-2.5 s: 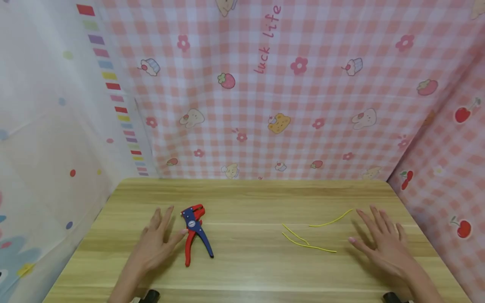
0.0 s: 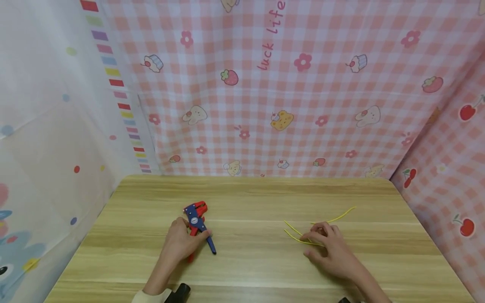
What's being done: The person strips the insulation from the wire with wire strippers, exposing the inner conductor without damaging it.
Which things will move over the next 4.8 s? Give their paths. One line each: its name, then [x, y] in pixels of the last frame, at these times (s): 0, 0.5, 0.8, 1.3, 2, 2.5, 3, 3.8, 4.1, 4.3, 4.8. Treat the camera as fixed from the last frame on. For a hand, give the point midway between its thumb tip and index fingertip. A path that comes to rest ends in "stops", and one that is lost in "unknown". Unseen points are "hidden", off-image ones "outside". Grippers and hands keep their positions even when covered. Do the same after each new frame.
red and blue wire stripper: [196, 225] [197, 225] [197, 224] [197, 224] [198, 225] [197, 224] [202, 225] [209, 227] [214, 226] [217, 226] [223, 224]
yellow wire: [309, 243] [309, 246] [312, 246] [314, 242] [314, 239] [314, 234] [314, 231] [309, 225] [308, 222] [308, 221] [305, 217]
left hand: [201, 225] [203, 231] [202, 231] [202, 227] [206, 223] [206, 219] [210, 216] [222, 225] [227, 226] [229, 225] [235, 225]
right hand: [298, 241] [299, 241] [300, 241] [304, 237] [306, 232] [305, 229] [304, 227] [298, 220] [296, 218] [296, 217] [293, 213]

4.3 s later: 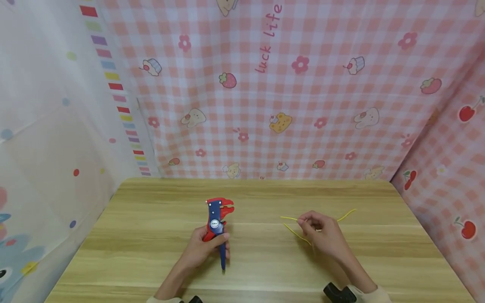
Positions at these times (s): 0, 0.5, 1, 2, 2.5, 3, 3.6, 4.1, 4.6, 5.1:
red and blue wire stripper: [216, 228] [222, 227] [227, 225] [233, 222] [237, 220] [241, 220] [245, 221] stops
yellow wire: [307, 223] [304, 219] [301, 216] [295, 209] [293, 204] [289, 201] [288, 201] [287, 202] stops
left hand: [228, 227] [234, 227] [239, 225] [245, 224] [249, 223] [253, 223] [257, 224] stops
right hand: [295, 219] [292, 215] [289, 211] [284, 205] [282, 200] [280, 198] [278, 199] stops

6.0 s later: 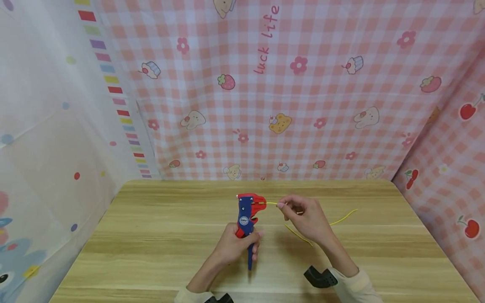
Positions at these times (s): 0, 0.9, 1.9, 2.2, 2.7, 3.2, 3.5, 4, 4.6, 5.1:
red and blue wire stripper: [245, 226] [243, 226] [247, 228] [248, 229] [246, 227] [244, 225] [241, 224] [236, 222] [232, 220] [231, 219]
yellow wire: [284, 205] [284, 206] [287, 207] [288, 206] [287, 208] [288, 205] [291, 204] [293, 207] [303, 210] [308, 211]
left hand: [259, 233] [257, 236] [261, 239] [261, 239] [257, 238] [259, 233] [256, 230] [251, 228] [247, 224] [245, 224]
right hand: [275, 204] [275, 204] [279, 205] [281, 205] [280, 206] [280, 203] [282, 202] [285, 205] [292, 207] [298, 207]

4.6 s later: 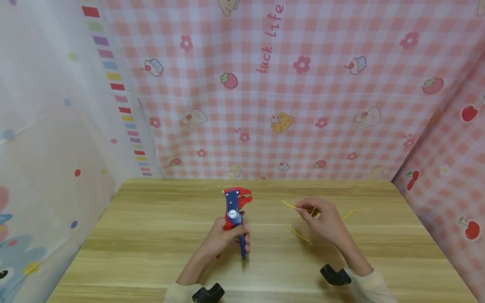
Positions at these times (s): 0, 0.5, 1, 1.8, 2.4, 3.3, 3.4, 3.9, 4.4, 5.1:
yellow wire: [343, 219] [343, 219] [343, 219] [343, 219] [343, 219] [343, 219] [343, 219] [332, 225] [326, 228] [322, 225]
right hand: [293, 207] [299, 207] [301, 208] [305, 210] [309, 214] [320, 222] [321, 222] [322, 224] [316, 223] [314, 217]

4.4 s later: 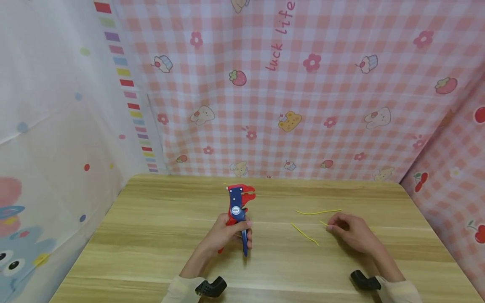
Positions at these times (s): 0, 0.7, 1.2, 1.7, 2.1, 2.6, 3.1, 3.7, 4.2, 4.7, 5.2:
red and blue wire stripper: [236, 215] [238, 216] [239, 217] [241, 218] [243, 219] [245, 221] [248, 222] [250, 224] [253, 225] stops
yellow wire: [339, 227] [336, 224] [333, 220] [328, 218] [324, 216] [320, 214] [315, 212] [312, 210] [311, 209] [309, 209] [318, 210]
left hand: [250, 220] [251, 222] [252, 222] [254, 224] [256, 226] [258, 228] [261, 229] [264, 231] [267, 234] stops
right hand: [323, 223] [321, 216] [320, 214] [315, 212] [312, 211] [306, 210] [300, 208] [295, 207] stops

